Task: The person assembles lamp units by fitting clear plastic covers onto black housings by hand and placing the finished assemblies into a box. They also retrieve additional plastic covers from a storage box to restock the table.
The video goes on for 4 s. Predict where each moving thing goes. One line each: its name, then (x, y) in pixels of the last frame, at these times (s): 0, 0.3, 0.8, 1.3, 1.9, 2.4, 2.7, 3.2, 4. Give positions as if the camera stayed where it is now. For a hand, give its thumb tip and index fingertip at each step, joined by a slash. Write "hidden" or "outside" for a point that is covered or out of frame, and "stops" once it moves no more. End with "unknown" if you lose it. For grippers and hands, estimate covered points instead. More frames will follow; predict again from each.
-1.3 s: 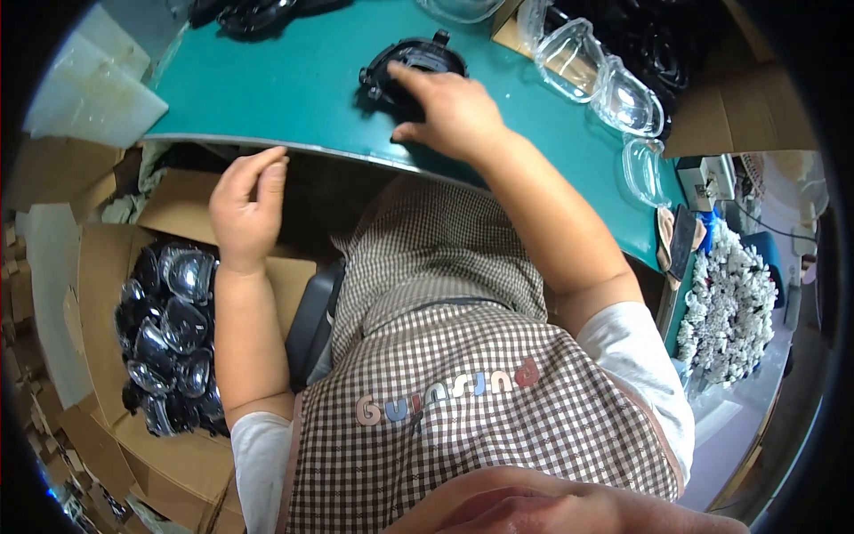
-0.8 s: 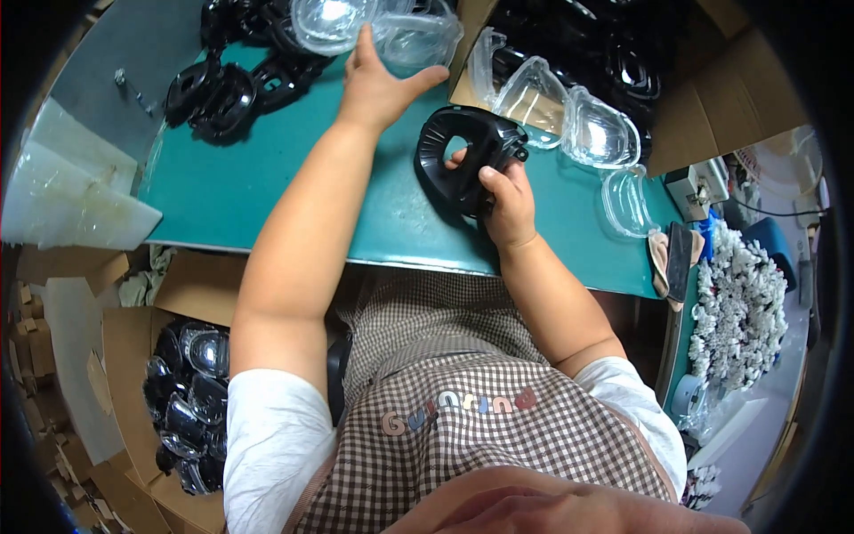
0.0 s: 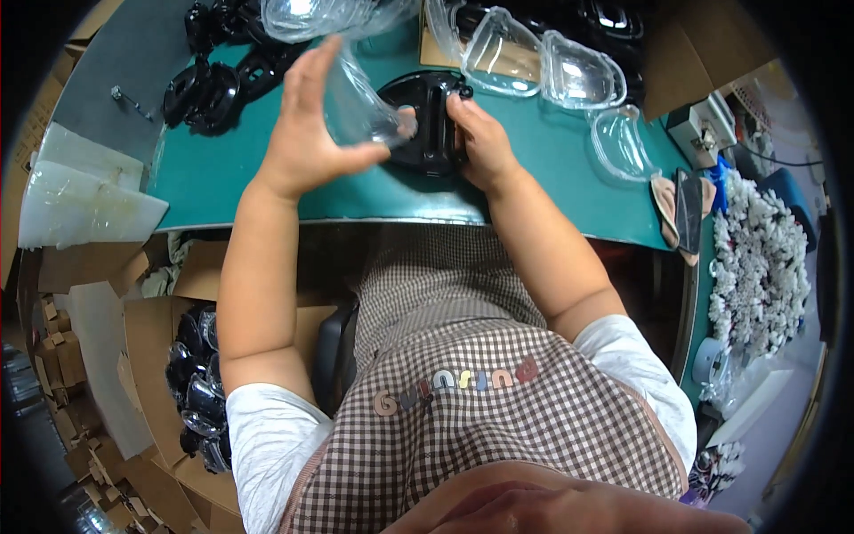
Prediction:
black lamp housing: (426, 123) (416, 190) (418, 250) (407, 242) (397, 278) (367, 273) (379, 249) (358, 296) (362, 314)
clear plastic cover: (362, 97) (416, 199) (419, 262) (407, 265) (400, 293) (374, 296) (374, 267) (359, 305) (360, 309)
left hand: (377, 148)/(341, 41) (415, 253)/(433, 159) (421, 260)/(389, 231) (362, 274)/(323, 192) (399, 328)/(368, 259) (282, 324)/(320, 230) (305, 283)/(299, 221) (359, 304)/(333, 291) (342, 319)/(332, 311)
right hand: (453, 95)/(417, 100) (431, 157)/(398, 150) (423, 310)/(410, 253) (424, 301)/(417, 246) (437, 288)/(430, 260) (424, 293)/(432, 215) (426, 272)/(407, 242) (373, 303)/(368, 283) (384, 297)/(378, 284)

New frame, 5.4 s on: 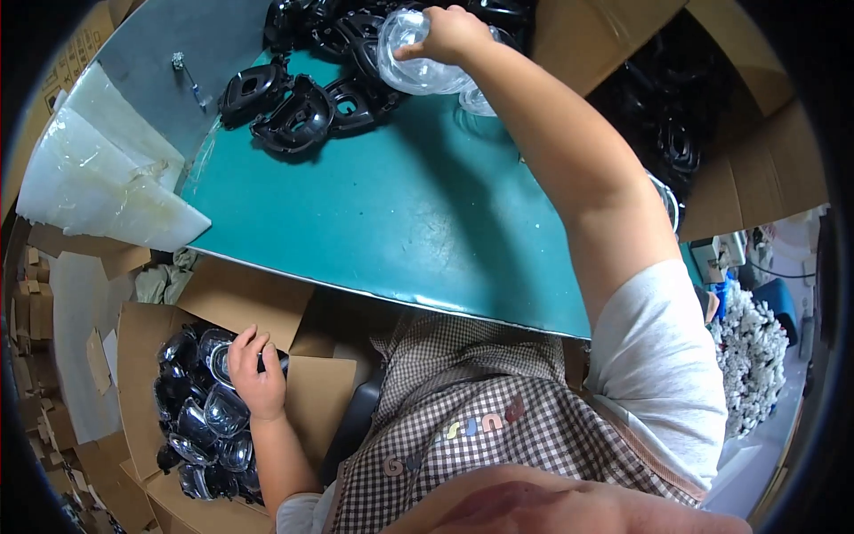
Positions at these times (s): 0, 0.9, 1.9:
clear plastic cover: (420, 55) (326, 257) (333, 311)
black lamp housing: (295, 119) (303, 95) (405, 144)
left hand: (265, 345)/(260, 335) (372, 310)/(254, 265) (416, 359)/(260, 346)
right hand: (402, 62)/(434, 0) (269, 148)/(268, 116) (424, 189)/(402, 153)

